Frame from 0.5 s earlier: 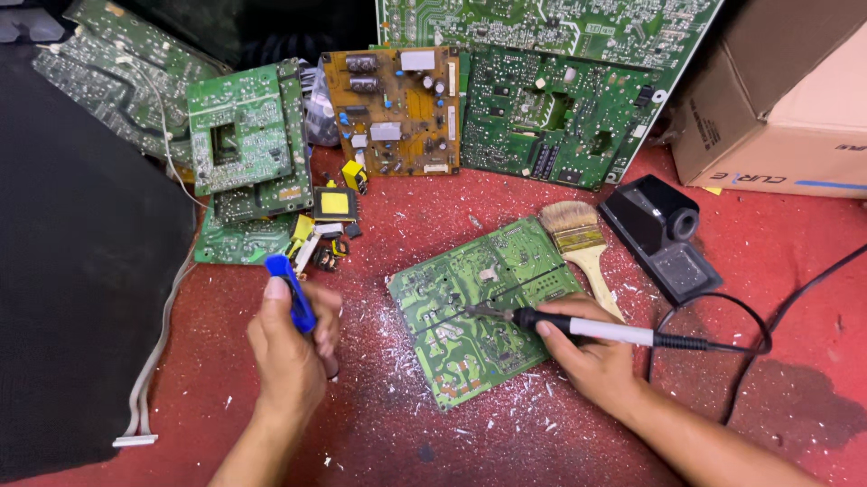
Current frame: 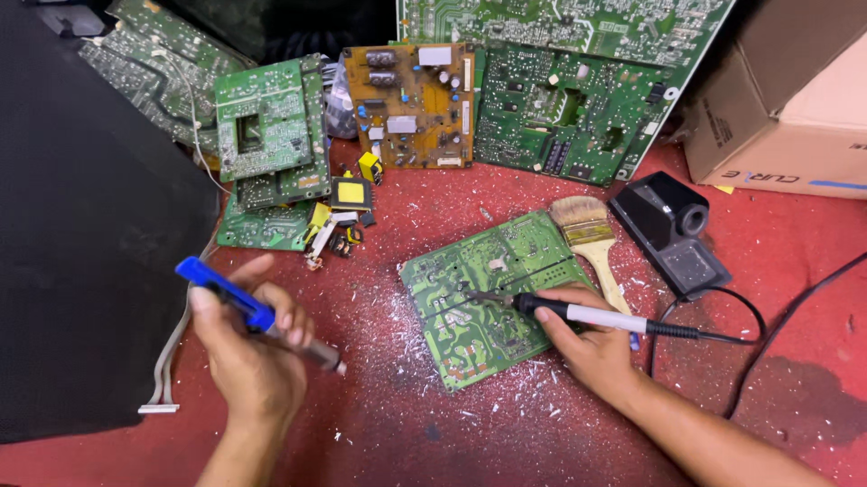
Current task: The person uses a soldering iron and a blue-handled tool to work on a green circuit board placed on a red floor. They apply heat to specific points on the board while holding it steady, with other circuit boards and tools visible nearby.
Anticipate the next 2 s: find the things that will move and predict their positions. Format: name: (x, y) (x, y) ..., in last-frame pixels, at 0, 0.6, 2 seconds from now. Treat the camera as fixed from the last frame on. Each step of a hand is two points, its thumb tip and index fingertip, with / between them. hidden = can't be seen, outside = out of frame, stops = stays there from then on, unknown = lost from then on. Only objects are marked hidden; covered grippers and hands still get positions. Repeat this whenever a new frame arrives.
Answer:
blue desoldering pump: (260, 317) (349, 258) (323, 267)
white and black soldering iron: (583, 314) (575, 302) (563, 305)
left hand: (197, 292)/(268, 266) (265, 252)/(361, 255) (287, 252)/(310, 236)
right hand: (540, 312)/(539, 294) (533, 300)/(534, 284) (522, 308)/(525, 291)

